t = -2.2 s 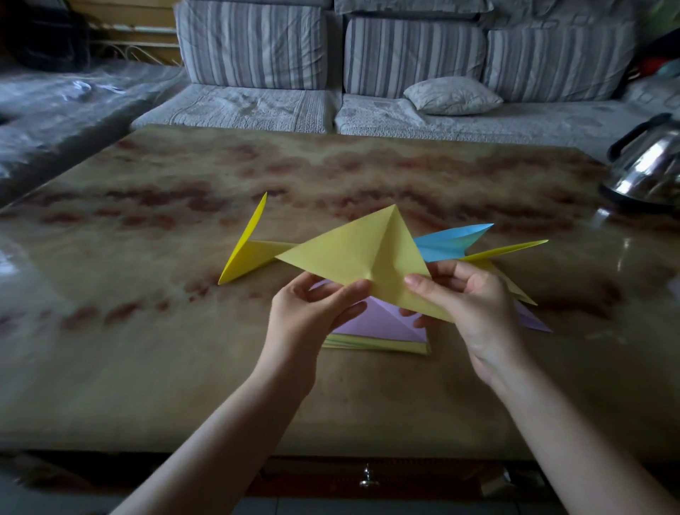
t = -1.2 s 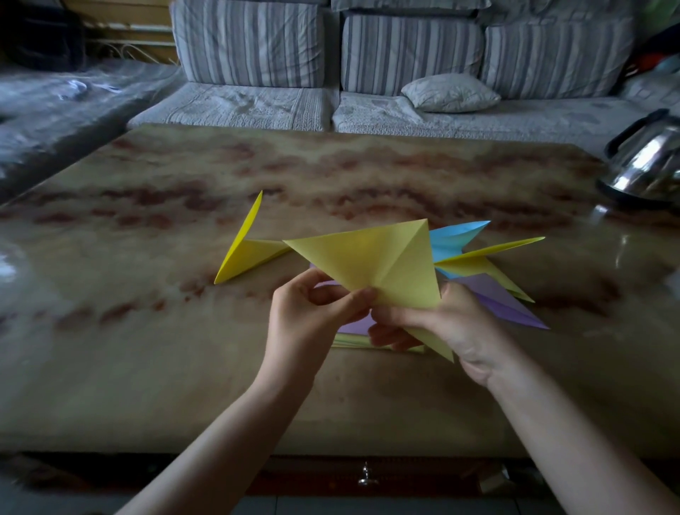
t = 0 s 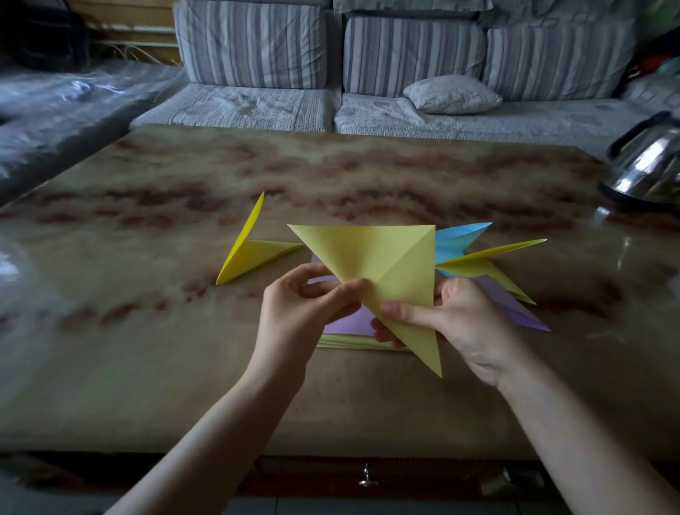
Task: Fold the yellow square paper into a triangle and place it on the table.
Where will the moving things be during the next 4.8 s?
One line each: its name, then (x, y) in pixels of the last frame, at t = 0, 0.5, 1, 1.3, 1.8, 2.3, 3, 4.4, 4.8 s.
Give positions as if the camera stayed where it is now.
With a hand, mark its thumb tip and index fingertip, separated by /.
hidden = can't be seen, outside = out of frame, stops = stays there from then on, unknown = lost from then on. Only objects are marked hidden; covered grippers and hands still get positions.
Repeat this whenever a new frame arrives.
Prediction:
pale yellow origami paper: (389, 268) (389, 274) (403, 276) (408, 281) (382, 286) (375, 263) (384, 256) (365, 310) (382, 332)
left hand: (365, 285)/(350, 272) (309, 248)/(295, 236) (305, 247)/(298, 235) (366, 287)/(343, 261) (354, 287)/(349, 273) (357, 288)/(366, 282) (355, 273)/(356, 262) (363, 270)/(370, 277) (383, 291)/(389, 285)
right hand: (382, 316)/(376, 305) (379, 323)/(377, 315) (389, 311)/(386, 304) (385, 306)/(384, 288) (440, 296)/(391, 264) (411, 286)/(406, 285) (392, 287)/(401, 277) (400, 295)/(398, 293) (393, 303)/(389, 291)

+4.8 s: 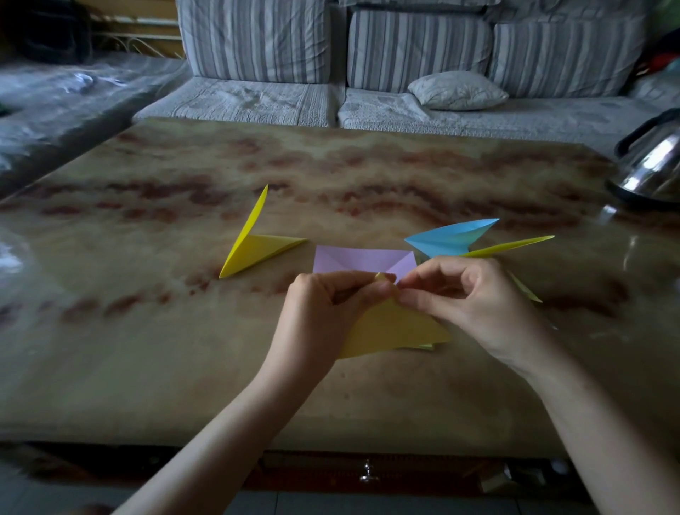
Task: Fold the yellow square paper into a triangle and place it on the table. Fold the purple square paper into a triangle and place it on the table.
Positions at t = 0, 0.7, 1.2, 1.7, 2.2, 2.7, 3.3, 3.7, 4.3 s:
pale yellow origami paper: (388, 327) (406, 331) (417, 313) (415, 308) (423, 303) (393, 293) (499, 292) (498, 292) (541, 273)
purple origami paper: (363, 262) (363, 262) (363, 262) (363, 262) (363, 262) (363, 262) (363, 262) (370, 290) (371, 273)
left hand: (389, 286)/(395, 280) (399, 293)/(401, 299) (379, 297)/(388, 305) (358, 304)/(361, 318) (329, 272)/(341, 279) (365, 287)/(369, 275) (340, 298)/(314, 269) (342, 318)/(316, 269) (333, 268)/(335, 265)
right hand: (400, 298)/(395, 286) (389, 281)/(390, 286) (416, 267)/(415, 268) (414, 266)/(417, 266) (428, 264)/(433, 268) (424, 319)/(423, 305) (528, 294)/(527, 297) (517, 276)/(529, 266) (439, 268)/(423, 254)

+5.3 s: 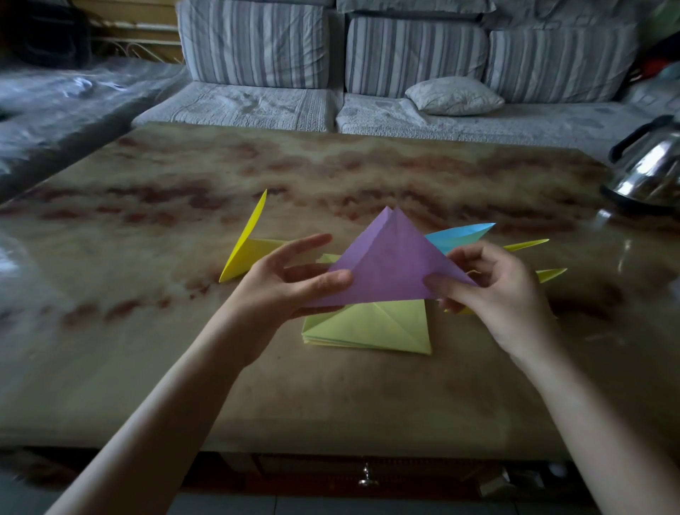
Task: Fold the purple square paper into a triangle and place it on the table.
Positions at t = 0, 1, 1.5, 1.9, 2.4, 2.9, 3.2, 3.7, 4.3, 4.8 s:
purple origami paper: (391, 265) (398, 300) (398, 298) (402, 290) (391, 266) (380, 259) (386, 266) (374, 259) (364, 254) (387, 273)
left hand: (347, 275)/(336, 235) (363, 290)/(362, 280) (360, 288)/(358, 282) (352, 266)/(351, 252) (389, 297)/(387, 295) (374, 284)/(371, 294) (377, 288)/(374, 294) (368, 280)/(363, 293) (356, 273)/(348, 291) (378, 291)/(372, 301)
right hand: (423, 280)/(441, 264) (409, 296)/(407, 295) (407, 295)/(404, 289) (412, 282)/(412, 286) (401, 269)/(403, 276) (387, 299)/(380, 297) (381, 311)/(375, 306) (380, 326)/(374, 306) (412, 369)/(371, 293) (381, 323)/(376, 306)

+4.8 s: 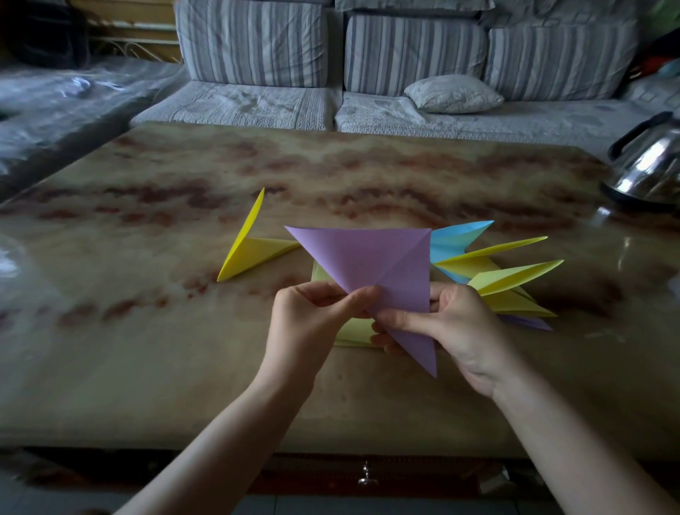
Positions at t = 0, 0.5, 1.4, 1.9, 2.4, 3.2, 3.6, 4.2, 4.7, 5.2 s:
purple origami paper: (385, 271) (384, 267) (399, 273) (378, 264) (388, 288) (394, 265) (396, 299) (389, 306) (367, 310) (373, 317)
left hand: (376, 289)/(370, 299) (359, 278)/(362, 286) (272, 228)/(282, 229) (354, 277)/(352, 275) (365, 293)/(370, 285) (367, 280)/(371, 268) (370, 281)/(375, 275) (375, 281)/(381, 278) (368, 278)/(370, 278) (378, 287)/(382, 286)
right hand: (379, 321)/(374, 305) (375, 316)/(369, 300) (388, 316)/(385, 310) (383, 283)/(380, 286) (405, 310)/(387, 291) (385, 292)/(398, 262) (416, 258)/(410, 247) (421, 256)/(424, 252) (407, 272)/(406, 266) (399, 289)/(401, 284)

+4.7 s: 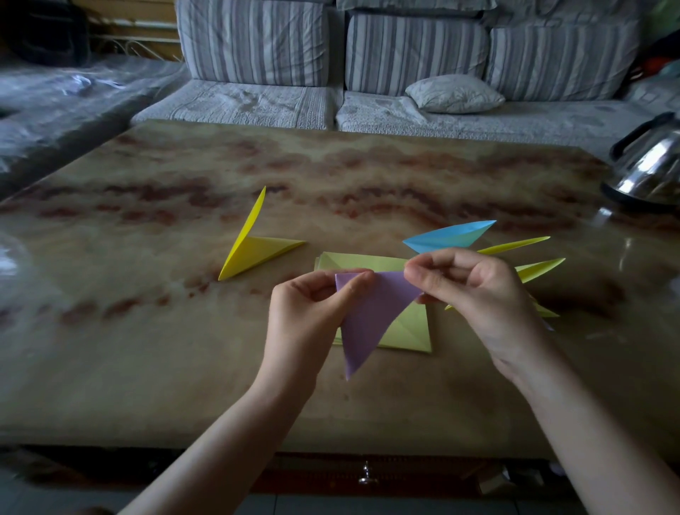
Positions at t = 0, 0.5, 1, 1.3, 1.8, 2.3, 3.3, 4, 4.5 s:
purple origami paper: (370, 310) (378, 317) (380, 304) (396, 333) (400, 330) (410, 341) (426, 310) (419, 313) (435, 312)
left hand: (371, 278)/(373, 278) (381, 286)/(385, 285) (365, 271)/(373, 276) (387, 291)/(393, 297) (391, 297)/(396, 300) (396, 303)/(401, 310) (370, 306)/(375, 314) (360, 305)/(367, 322) (335, 283)/(342, 294)
right hand: (410, 272)/(409, 265) (402, 288)/(404, 284) (409, 282)/(410, 281) (398, 294)/(393, 283) (396, 290)/(399, 289) (392, 291)/(392, 291) (422, 260)/(426, 267) (411, 270)/(414, 274) (429, 264)/(431, 268)

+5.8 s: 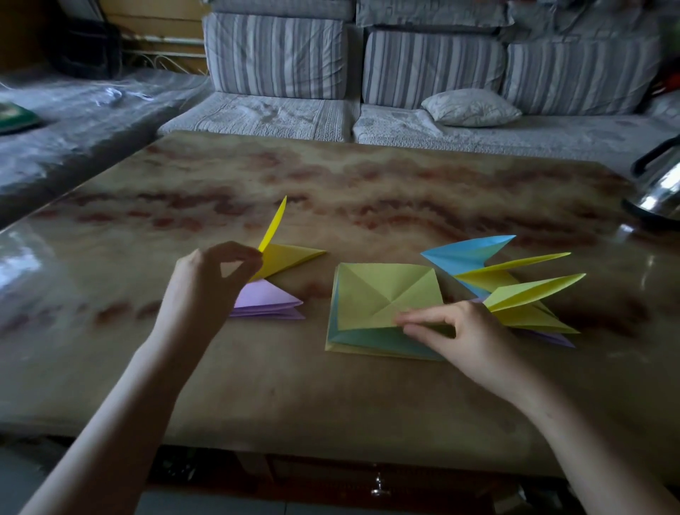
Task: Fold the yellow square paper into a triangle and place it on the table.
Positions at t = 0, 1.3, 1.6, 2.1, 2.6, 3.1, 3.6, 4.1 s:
pale yellow origami paper: (389, 296) (369, 289) (374, 281) (393, 256) (398, 261) (399, 269) (419, 286) (429, 294)
left hand: (256, 260)/(261, 254) (325, 255)/(336, 252) (325, 254)/(338, 254) (330, 245)/(342, 252) (362, 273)/(344, 263) (376, 283)/(374, 267) (386, 294)/(385, 282) (396, 301)/(393, 289)
right hand: (401, 329)/(391, 315) (405, 337)/(398, 304) (407, 351)/(399, 286) (424, 294)/(426, 295) (423, 291)/(445, 259) (407, 305)/(406, 295) (444, 268)/(439, 260) (452, 262)/(451, 259)

